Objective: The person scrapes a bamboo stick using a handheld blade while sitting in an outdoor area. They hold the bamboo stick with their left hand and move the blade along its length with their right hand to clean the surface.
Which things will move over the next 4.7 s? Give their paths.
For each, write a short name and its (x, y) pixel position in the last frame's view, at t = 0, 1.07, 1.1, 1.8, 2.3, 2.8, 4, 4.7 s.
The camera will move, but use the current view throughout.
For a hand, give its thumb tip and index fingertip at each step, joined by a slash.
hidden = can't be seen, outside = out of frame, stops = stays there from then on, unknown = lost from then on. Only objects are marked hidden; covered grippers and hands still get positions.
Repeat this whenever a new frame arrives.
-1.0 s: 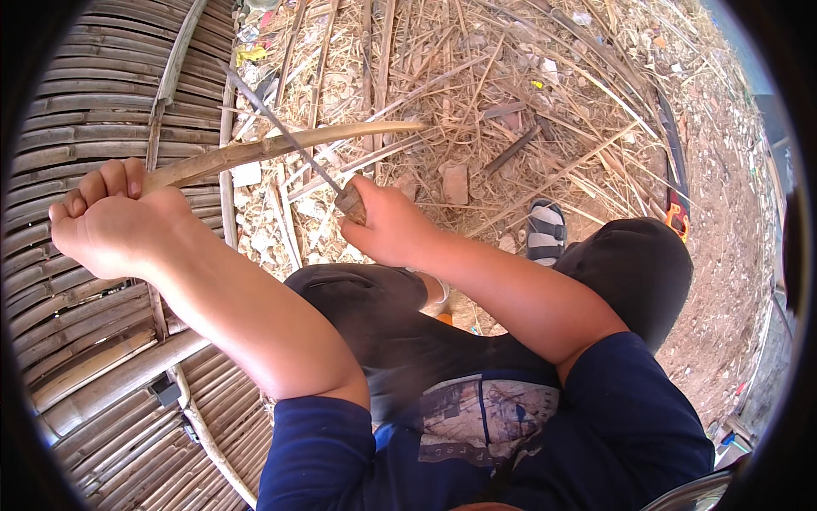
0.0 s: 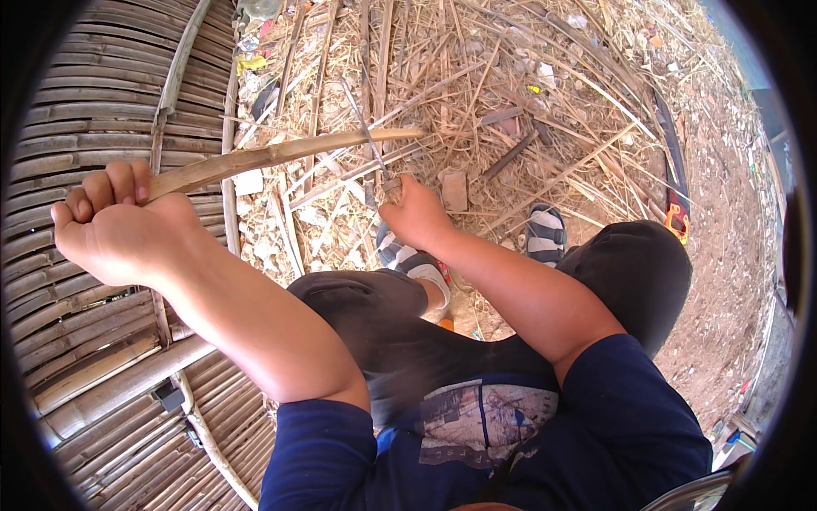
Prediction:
metal blade with wooden handle: (370, 141) (338, 136) (338, 136) (365, 133) (367, 137) (286, 145) (390, 134) (389, 133)
left hand: (72, 205)/(89, 211) (72, 201)/(91, 213) (72, 200)/(91, 213) (71, 200)/(90, 210) (67, 195)/(90, 205) (57, 206)/(89, 229) (59, 199)/(91, 226) (54, 198)/(89, 223)
right hand: (387, 207)/(398, 193) (369, 209)/(373, 185) (370, 209)/(374, 185) (383, 202)/(392, 185) (391, 210)/(398, 192) (355, 217)/(358, 191) (401, 197)/(409, 185) (397, 196)/(406, 185)

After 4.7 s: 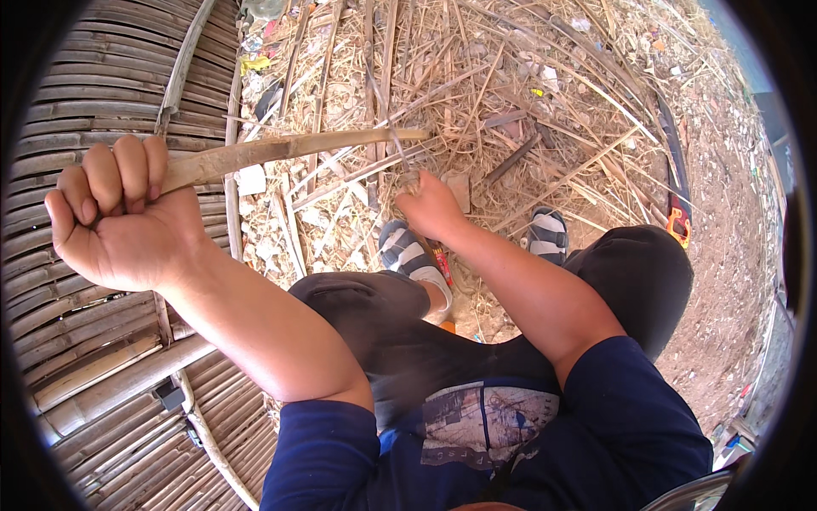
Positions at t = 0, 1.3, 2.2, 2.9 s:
metal blade with wooden handle: (393, 135) (381, 132) (380, 134) (363, 132)

